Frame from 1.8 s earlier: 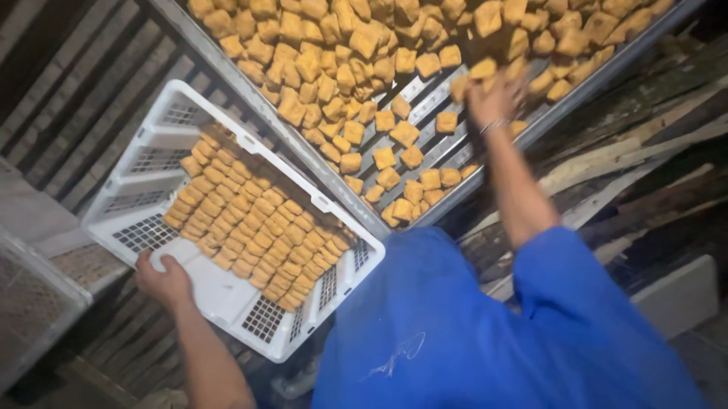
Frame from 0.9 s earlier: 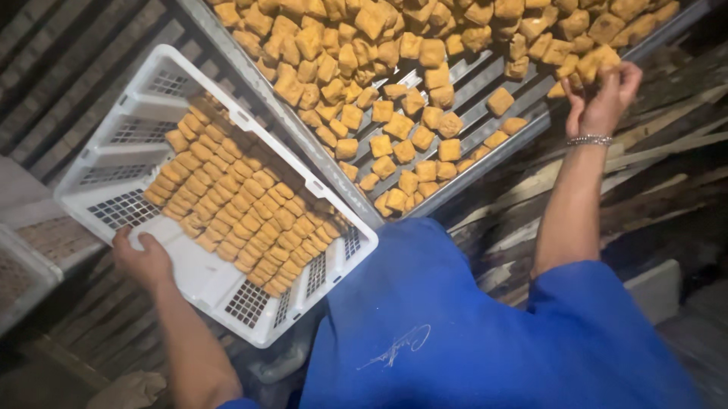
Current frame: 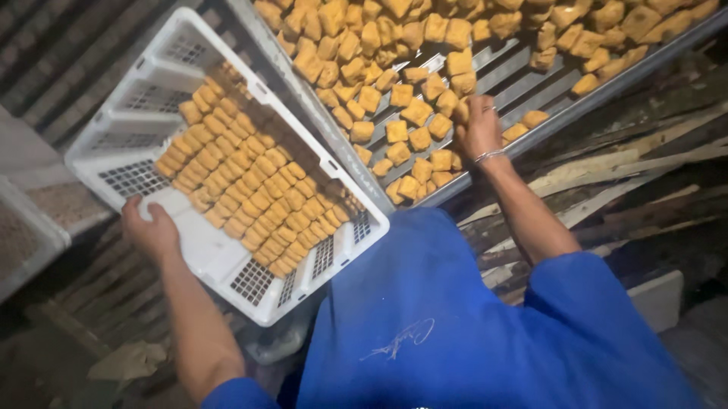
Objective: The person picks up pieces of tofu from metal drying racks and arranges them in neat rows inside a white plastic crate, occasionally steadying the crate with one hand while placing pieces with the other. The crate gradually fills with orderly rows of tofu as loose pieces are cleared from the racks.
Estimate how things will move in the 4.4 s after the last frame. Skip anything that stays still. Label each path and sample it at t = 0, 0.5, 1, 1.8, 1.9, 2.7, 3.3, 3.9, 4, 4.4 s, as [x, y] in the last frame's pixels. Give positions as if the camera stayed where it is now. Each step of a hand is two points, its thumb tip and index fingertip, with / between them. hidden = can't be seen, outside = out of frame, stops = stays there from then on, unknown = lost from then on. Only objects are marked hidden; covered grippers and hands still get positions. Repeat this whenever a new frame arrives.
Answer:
handful of fried tofu cubes: [464, 111] [442, 117] [423, 101] [450, 70] [447, 69] [306, 55] [324, 90] [290, 113] [263, 117] [164, 94]
left hand: [151, 204]/[135, 195] [155, 203]/[140, 195] [161, 201]/[145, 191] [164, 200]/[148, 193] [167, 200]/[151, 192] [227, 95]/[224, 90] [243, 96]/[249, 94] [311, 117]/[323, 111] [300, 116]/[310, 111] [243, 123]/[230, 113]
right hand: [458, 127]/[469, 98] [440, 140]/[440, 110] [419, 117]/[419, 88] [433, 88]/[459, 46] [436, 88]/[463, 46] [335, 80]/[353, 20] [355, 118]/[379, 56] [340, 130]/[336, 60] [325, 130]/[306, 60] [243, 96]/[195, 61]

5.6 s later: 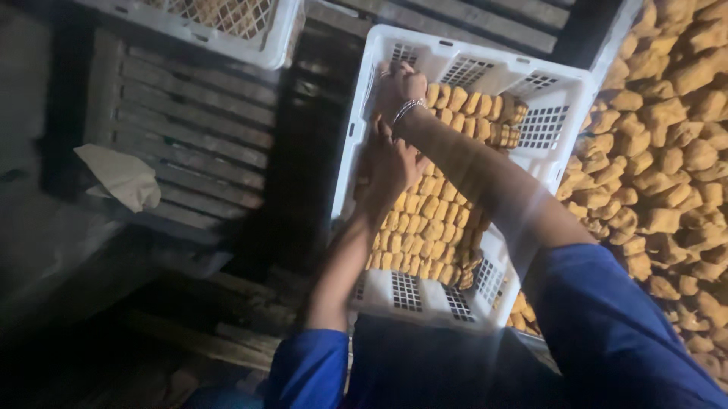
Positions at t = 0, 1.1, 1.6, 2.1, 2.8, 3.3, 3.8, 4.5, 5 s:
handful of fried tofu cubes: [387, 89] [414, 88] [414, 88] [414, 88] [414, 88] [414, 88] [414, 88] hidden hidden
handful of fried tofu cubes: hidden hidden [553, 280] [584, 285] [595, 268] [583, 245] [577, 239] [431, 260] [427, 261]
left hand: [430, 156]/[417, 135] [385, 92]/[374, 50] [318, 98]/[305, 56] [299, 96]/[291, 67] [300, 102]/[294, 78] [310, 105]/[304, 84] [322, 102]/[316, 83] [403, 241]/[410, 236] [381, 244]/[388, 230]
right hand: [382, 114]/[387, 90] [559, 315]/[564, 306] [535, 267]/[542, 278] [543, 259]/[564, 274] [547, 241]/[587, 256] [529, 230]/[577, 231] [518, 229]/[569, 214] [410, 256]/[410, 239] [411, 251]/[412, 227]

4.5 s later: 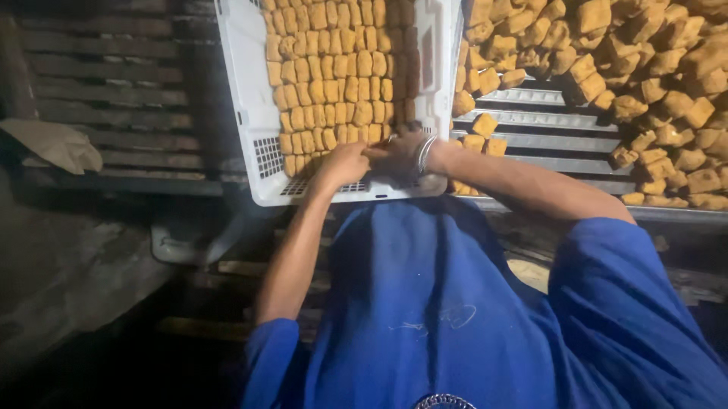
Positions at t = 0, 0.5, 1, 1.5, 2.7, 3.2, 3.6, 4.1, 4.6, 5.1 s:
handful of fried tofu cubes: hidden hidden [487, 152] [465, 142] [488, 77] [518, 27] outside [593, 8] outside [294, 153]
left hand: [365, 157]/[374, 153] [348, 170]/[353, 156] [342, 168]/[340, 153] [333, 169]/[336, 153] [341, 172]/[337, 159] [339, 177]/[338, 163] [340, 176]/[343, 161] [340, 178]/[342, 162] [349, 162]/[346, 162] [407, 187]/[395, 175]
right hand: [378, 173]/[377, 158] [372, 163]/[366, 138] [475, 153]/[486, 143] [443, 155]/[462, 139] [456, 103]/[475, 82] [470, 48]/[520, 33] [450, 21]/outside [554, 43]/[586, 2] [547, 16]/outside [306, 164]/[294, 144]

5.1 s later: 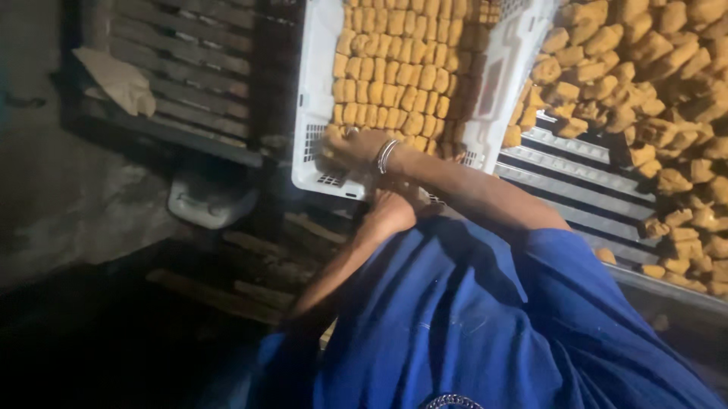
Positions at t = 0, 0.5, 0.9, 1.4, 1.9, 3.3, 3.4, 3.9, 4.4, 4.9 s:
handful of fried tofu cubes: [338, 145] [353, 155] stops
handful of fried tofu cubes: hidden hidden hidden hidden hidden [578, 209] [563, 217] [545, 214] [543, 214] [554, 202]
left hand: [432, 204]/[422, 190] [364, 125]/[350, 136] [347, 146]/[339, 151] [336, 149]/[323, 153] [232, 64]/[222, 45] [259, 73]/[256, 67] [258, 72]/[256, 65] [260, 71]/[258, 65] stops
right hand: [340, 157]/[333, 136] [357, 174]/[346, 163] [337, 168]/[341, 146] [627, 172]/[646, 167] [536, 191]/[572, 190] [573, 215]/[585, 205] [554, 216]/[579, 213] [518, 200]/[541, 209] [520, 204]/[544, 213] [531, 191]/[560, 198]

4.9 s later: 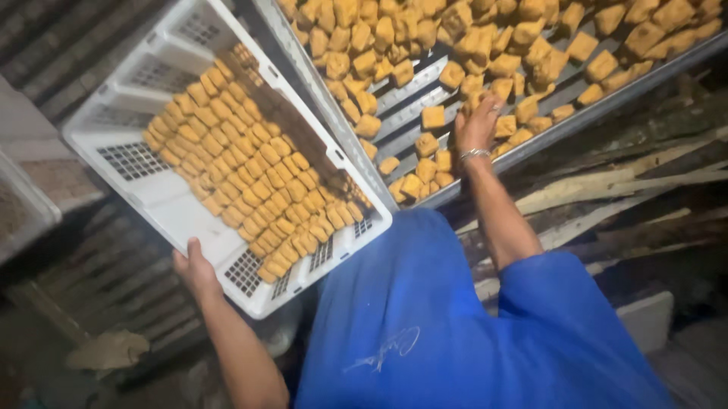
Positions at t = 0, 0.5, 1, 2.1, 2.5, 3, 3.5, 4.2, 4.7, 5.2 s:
handful of fried tofu cubes: [480, 102] [434, 105] [484, 77] [313, 146] [334, 189] [324, 185] [321, 201] stops
handful of fried tofu cubes: hidden hidden hidden hidden hidden hidden hidden [490, 90] [524, 87] [488, 55]
left hand: [193, 240]/[188, 232] [193, 241]/[189, 236] [196, 242]/[192, 236] [211, 223]/[191, 217] [322, 190]/[319, 173] [325, 194]/[310, 177] [318, 204]/[301, 190] [324, 226]/[292, 205] [315, 229]/[286, 212] [318, 232]/[290, 214]
right hand: [456, 112]/[480, 96] [418, 125]/[437, 96] [457, 95]/[494, 68] [360, 163]/[329, 132] [347, 196]/[330, 186] [329, 196]/[327, 184] [308, 206]/[309, 195] [495, 74]/[519, 63] [516, 90]/[537, 73] [472, 64]/[494, 42]

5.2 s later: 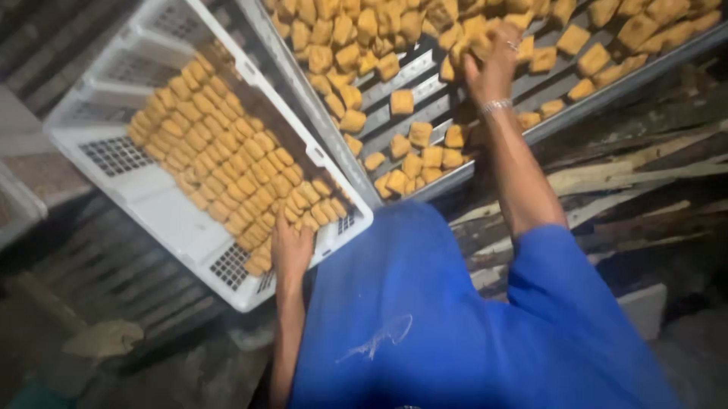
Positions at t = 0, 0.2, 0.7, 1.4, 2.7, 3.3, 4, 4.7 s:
handful of fried tofu cubes: [482, 45] [477, 42] [460, 53] [429, 114] [283, 211] [284, 213] [257, 237] [257, 237]
handful of fried tofu cubes: hidden hidden hidden hidden hidden hidden [499, 103] [466, 122]
left hand: [308, 225]/[281, 207] [308, 222]/[281, 204] [312, 220]/[286, 201] [316, 212]/[292, 195] [264, 194]/[264, 198] [271, 214]/[274, 220] [196, 227]/[179, 221] [193, 226]/[175, 220]
right hand: [466, 54]/[488, 31] [460, 57]/[487, 28] [438, 68]/[480, 33] [438, 133]/[429, 103] [296, 217]/[291, 216] [290, 214]/[286, 210] [484, 136]/[498, 122] [457, 130]/[481, 108]

